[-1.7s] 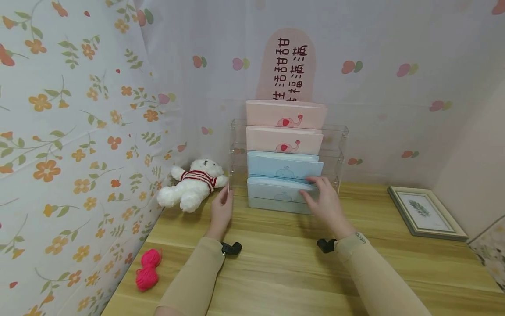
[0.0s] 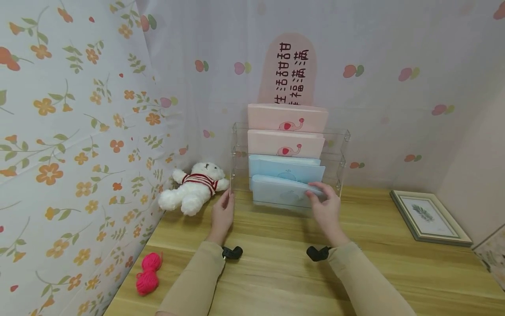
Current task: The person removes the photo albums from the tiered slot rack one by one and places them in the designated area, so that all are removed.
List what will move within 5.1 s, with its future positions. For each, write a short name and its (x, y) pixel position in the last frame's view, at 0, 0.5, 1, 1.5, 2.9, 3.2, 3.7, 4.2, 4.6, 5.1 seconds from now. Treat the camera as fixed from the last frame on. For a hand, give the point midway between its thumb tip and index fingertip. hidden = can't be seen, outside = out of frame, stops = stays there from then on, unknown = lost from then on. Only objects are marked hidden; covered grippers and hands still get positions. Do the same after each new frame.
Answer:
light blue whale photo album: (286, 193) (333, 188) (396, 200) (384, 216) (362, 226) (357, 222) stops
right hand: (311, 188) (369, 190) (438, 211) (419, 218) (391, 223) (375, 216) (330, 177) (314, 163) (304, 163) (303, 166)

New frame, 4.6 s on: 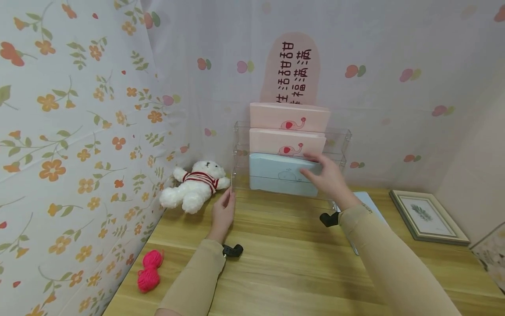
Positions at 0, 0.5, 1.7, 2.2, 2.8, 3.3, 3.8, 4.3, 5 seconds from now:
light blue whale photo album: (285, 175) (285, 175) (290, 180) (290, 211) (288, 232) (288, 235) (286, 236) stops
right hand: (306, 162) (304, 165) (317, 171) (313, 200) (311, 218) (308, 217) (304, 216) (309, 199) (326, 144)

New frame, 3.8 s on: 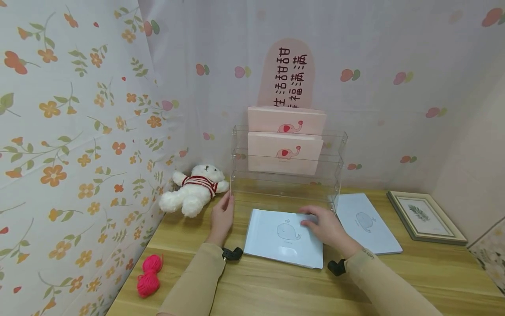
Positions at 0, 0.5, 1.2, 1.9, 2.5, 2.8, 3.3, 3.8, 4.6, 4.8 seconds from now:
pink elephant photo album: (284, 154) (284, 154) (284, 154) (282, 153) (281, 153) (282, 144) (284, 144) (290, 190) (288, 256) (288, 268)
right hand: (303, 218) (308, 201) (323, 146) (306, 140) (305, 144) (309, 137) (319, 135) (321, 180) (315, 239) (314, 250)

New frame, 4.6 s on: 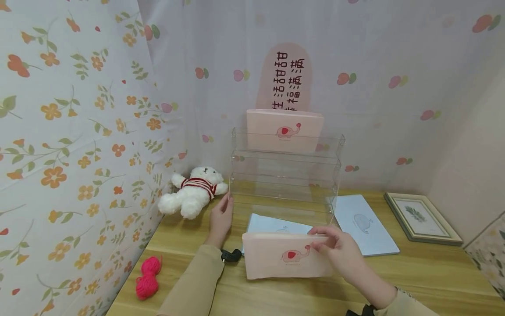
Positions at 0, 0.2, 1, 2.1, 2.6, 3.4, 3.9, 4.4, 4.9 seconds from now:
pink elephant photo album: (286, 256) (286, 269) (284, 288) (279, 291) stops
pink elephant photo album: (284, 131) (284, 131) (284, 131) (284, 131) (284, 131) (284, 131) (278, 130) (279, 130) (294, 116)
right hand: (313, 240) (312, 251) (305, 267) (300, 265) (302, 212) (313, 117) (307, 116) (309, 119) (334, 105)

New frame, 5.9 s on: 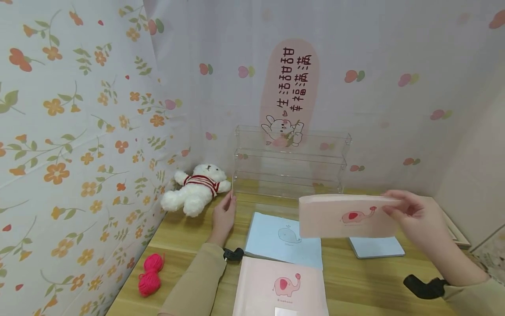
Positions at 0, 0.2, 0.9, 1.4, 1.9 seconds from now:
pink elephant photo album: (349, 217) (357, 243) (380, 286) (382, 290) (377, 293)
right hand: (387, 203) (389, 223) (408, 261) (404, 269) (398, 272)

